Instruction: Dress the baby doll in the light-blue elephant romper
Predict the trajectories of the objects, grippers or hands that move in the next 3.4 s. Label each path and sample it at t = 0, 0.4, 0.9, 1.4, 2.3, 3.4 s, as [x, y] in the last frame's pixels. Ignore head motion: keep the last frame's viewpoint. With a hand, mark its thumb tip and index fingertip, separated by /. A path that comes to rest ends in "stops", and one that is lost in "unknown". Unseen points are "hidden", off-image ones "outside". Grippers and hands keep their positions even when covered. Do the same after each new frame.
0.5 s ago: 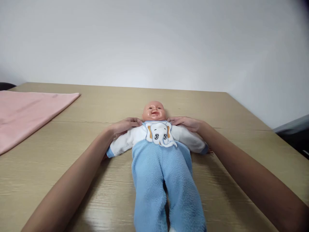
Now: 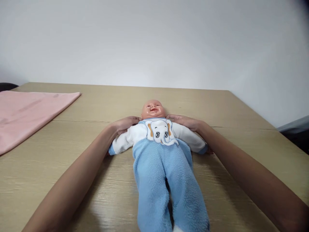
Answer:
baby doll in light-blue elephant romper: [163, 152] [162, 152] [164, 159] [163, 160] [161, 160] [161, 158]
left hand: [146, 124]/[145, 124] [144, 119]/[143, 122] [167, 226]/[149, 182] outside/[140, 211] outside/[130, 219] [181, 135]/[186, 122]
right hand: [167, 122]/[165, 122] [177, 119]/[172, 117] outside/[178, 210] outside/[197, 230] outside [200, 146]/[203, 125]

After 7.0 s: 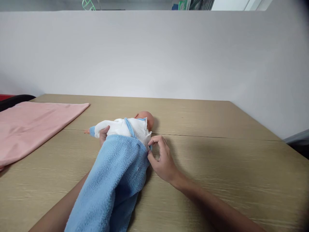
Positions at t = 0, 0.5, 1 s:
baby doll in light-blue elephant romper: [125, 151] [135, 156] [147, 161]
right hand: [151, 151]/[149, 147] [157, 142]/[156, 140] [175, 160]/[167, 141]

